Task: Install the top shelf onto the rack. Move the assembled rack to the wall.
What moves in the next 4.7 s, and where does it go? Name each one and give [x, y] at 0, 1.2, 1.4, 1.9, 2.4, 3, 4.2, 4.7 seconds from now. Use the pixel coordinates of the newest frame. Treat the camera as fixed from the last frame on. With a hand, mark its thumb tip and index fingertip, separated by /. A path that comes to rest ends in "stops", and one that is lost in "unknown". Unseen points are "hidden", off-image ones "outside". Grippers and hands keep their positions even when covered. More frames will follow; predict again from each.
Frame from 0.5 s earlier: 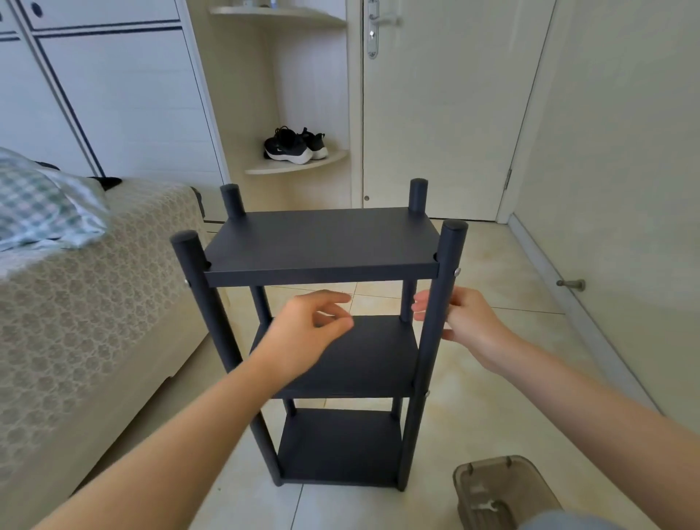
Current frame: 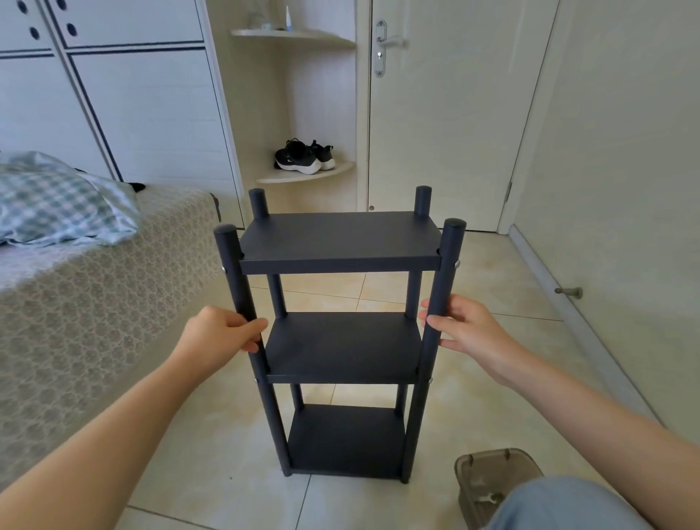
black three-tier rack: [343, 344] [345, 265] [344, 254] [349, 267] [358, 130] outside outside outside
left hand: [263, 319]/[259, 338] [293, 219]/[292, 226] [296, 210]/[298, 219] [295, 237]/[294, 238] [290, 111]/[290, 119] outside outside outside
right hand: [426, 315]/[421, 301] [403, 222]/[400, 220] [401, 222]/[400, 221] [412, 246]/[416, 248] [439, 125]/[446, 125] outside outside outside

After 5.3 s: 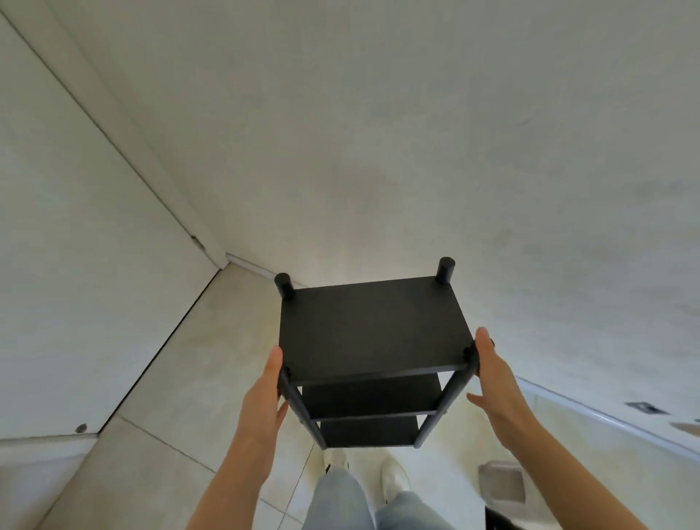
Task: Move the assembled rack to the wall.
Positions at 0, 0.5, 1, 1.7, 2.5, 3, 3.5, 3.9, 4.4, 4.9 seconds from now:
black three-tier rack: [372, 355] [395, 336] [409, 345] [407, 352] [402, 366] [403, 362] [415, 324] [414, 311] stops
left hand: [277, 354]/[282, 363] [329, 340]/[331, 346] [350, 349]/[352, 352] [352, 356]/[356, 355] [370, 333]/[363, 330] [372, 326]/[365, 322] [387, 294]/[381, 292] [387, 280]/[379, 279] [384, 280]/[377, 281] [377, 279]/[372, 275]
right hand: [482, 329]/[462, 339] [466, 354]/[460, 368] [463, 388]/[458, 388] [455, 393]/[450, 393] [446, 365]/[454, 364] [447, 363]/[458, 363] [453, 326]/[467, 326] [456, 312]/[465, 312] [451, 310]/[458, 313] [453, 313]/[456, 314]

